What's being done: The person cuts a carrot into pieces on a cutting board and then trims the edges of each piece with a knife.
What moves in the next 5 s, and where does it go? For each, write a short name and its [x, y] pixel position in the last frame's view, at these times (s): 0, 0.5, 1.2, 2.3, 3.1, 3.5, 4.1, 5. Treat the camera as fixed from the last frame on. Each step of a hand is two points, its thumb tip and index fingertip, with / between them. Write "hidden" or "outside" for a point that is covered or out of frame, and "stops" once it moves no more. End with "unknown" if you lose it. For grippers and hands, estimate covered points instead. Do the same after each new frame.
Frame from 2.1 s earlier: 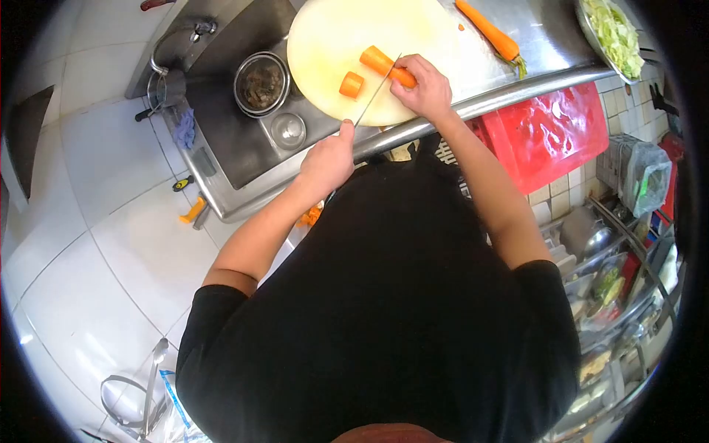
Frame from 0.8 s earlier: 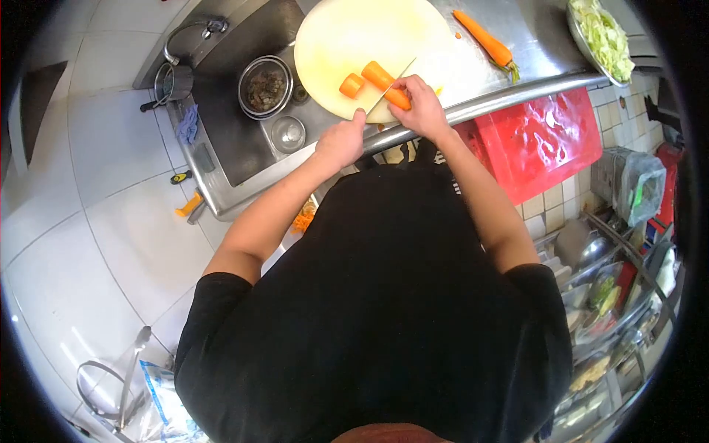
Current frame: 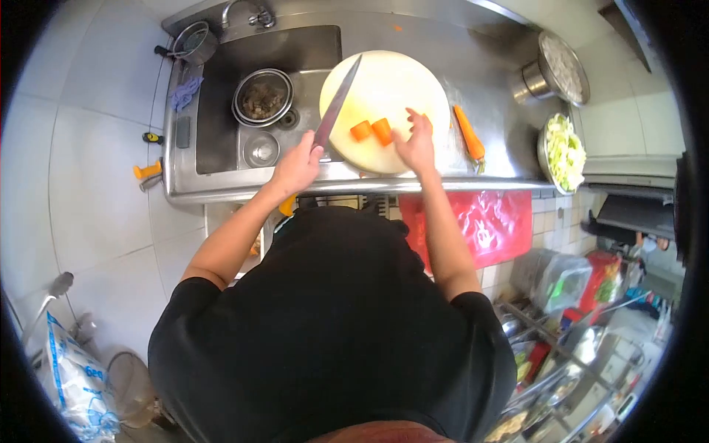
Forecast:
long kitchen knife: [333, 111] [294, 127] [319, 118] [337, 116] stops
thick carrot chunk: [361, 131] [373, 68] [381, 54] stops
left hand: [320, 150]/[313, 139] [289, 161]/[281, 155] [299, 154]/[295, 150] [319, 149]/[318, 137] stops
right hand: [393, 134]/[407, 110] [380, 82]/[374, 62] [373, 136]/[392, 117] [385, 151]/[398, 130] [370, 141]/[380, 123] [371, 139]/[382, 123] [380, 139]/[406, 110] [368, 133]/[379, 120]

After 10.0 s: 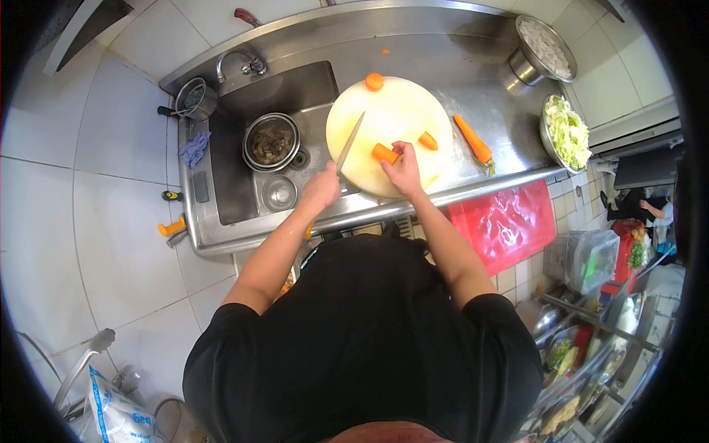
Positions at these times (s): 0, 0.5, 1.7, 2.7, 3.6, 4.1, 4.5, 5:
long cylindrical carrot piece: [384, 154] [386, 153] [390, 148] [389, 150] [387, 151] [386, 152] [383, 154] [397, 145]
right hand: [383, 162]/[394, 145] [384, 162]/[393, 147] [404, 145]/[402, 141] [384, 161]/[394, 144] [387, 156]/[393, 146] [386, 158]/[395, 149] [383, 163]/[390, 148] [394, 151]/[408, 132]

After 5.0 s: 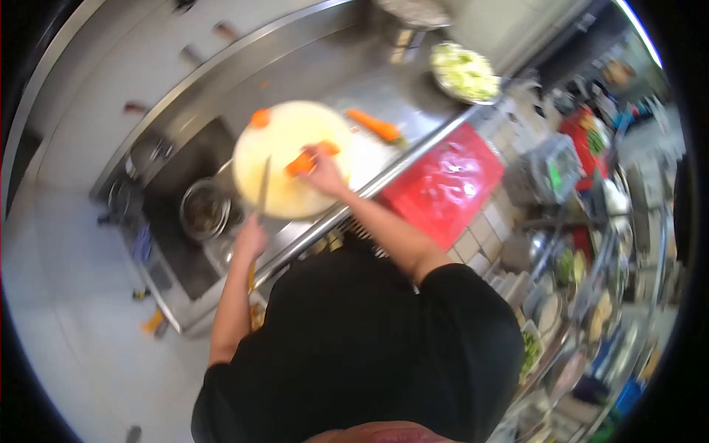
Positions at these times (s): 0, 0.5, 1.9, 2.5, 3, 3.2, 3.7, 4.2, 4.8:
thick carrot chunk: [260, 119] [260, 119] [260, 119] [260, 119] [260, 119] [260, 119] [262, 132] [302, 185] [284, 186]
long cylindrical carrot piece: [300, 165] [290, 159] [292, 174] [292, 174] [308, 125] [305, 132] [305, 126] stops
left hand: [261, 226]/[255, 214] [262, 227]/[255, 222] [263, 222]/[257, 217] [262, 229]/[256, 217] [261, 227]/[257, 217] [263, 228]/[258, 217] [263, 231]/[257, 219] [263, 235]/[256, 230] [263, 220]/[258, 212]
right hand: [298, 172]/[304, 149] [286, 174]/[291, 140] [291, 183]/[292, 163] [289, 186]/[292, 167] [304, 138]/[311, 118] [298, 134]/[299, 101] [268, 141]/[259, 125] [310, 199]/[299, 170] [286, 199]/[288, 179]

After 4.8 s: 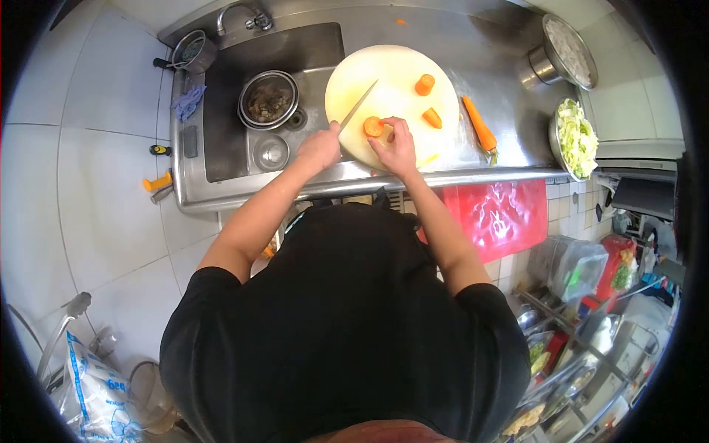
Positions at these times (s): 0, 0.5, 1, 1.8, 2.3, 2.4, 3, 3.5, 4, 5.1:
long kitchen knife: [351, 113] [344, 127] [350, 148] [350, 148] [350, 151] [349, 152] [350, 151] [358, 142] [369, 130] [368, 129]
left hand: [333, 146]/[331, 135] [318, 167]/[320, 152] [320, 185]/[324, 170] [318, 189]/[323, 168] [319, 189]/[323, 171] [319, 190]/[322, 171] [319, 190]/[320, 175] [331, 176]/[332, 162] [343, 162]/[344, 150] [342, 161]/[342, 152]
right hand: [369, 140]/[381, 122] [374, 133]/[379, 126] [372, 135]/[378, 127] [387, 130]/[391, 123] [374, 131]/[378, 126] stops

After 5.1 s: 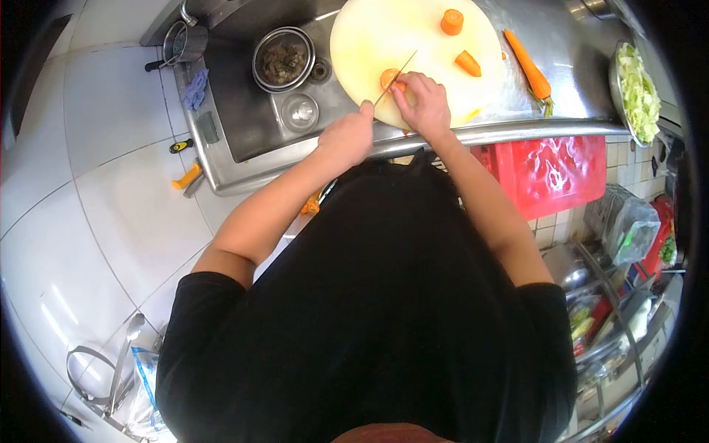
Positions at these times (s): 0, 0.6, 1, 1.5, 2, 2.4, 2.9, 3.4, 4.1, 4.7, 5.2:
long kitchen knife: [387, 90] [378, 99] [381, 99] [385, 89] [384, 87] [384, 88] [387, 96] [373, 126] [384, 119] [375, 108] [337, 78]
left hand: [359, 134]/[359, 122] [351, 138]/[352, 127] [355, 146]/[355, 129] [364, 128]/[363, 113] [362, 129]/[363, 113] [362, 131]/[362, 114] [363, 137]/[365, 121] [341, 173]/[345, 154] [356, 161]/[358, 146] [343, 149]/[342, 132] [324, 119]/[317, 107]
right hand: [395, 89]/[398, 81] [394, 90]/[398, 81] [393, 92]/[399, 80] [406, 113]/[417, 93] [407, 109]/[416, 84] [420, 119]/[405, 99] [410, 114]/[410, 96] [409, 110]/[408, 93] [408, 110]/[406, 93] [422, 94]/[435, 78] [405, 79]/[407, 60]

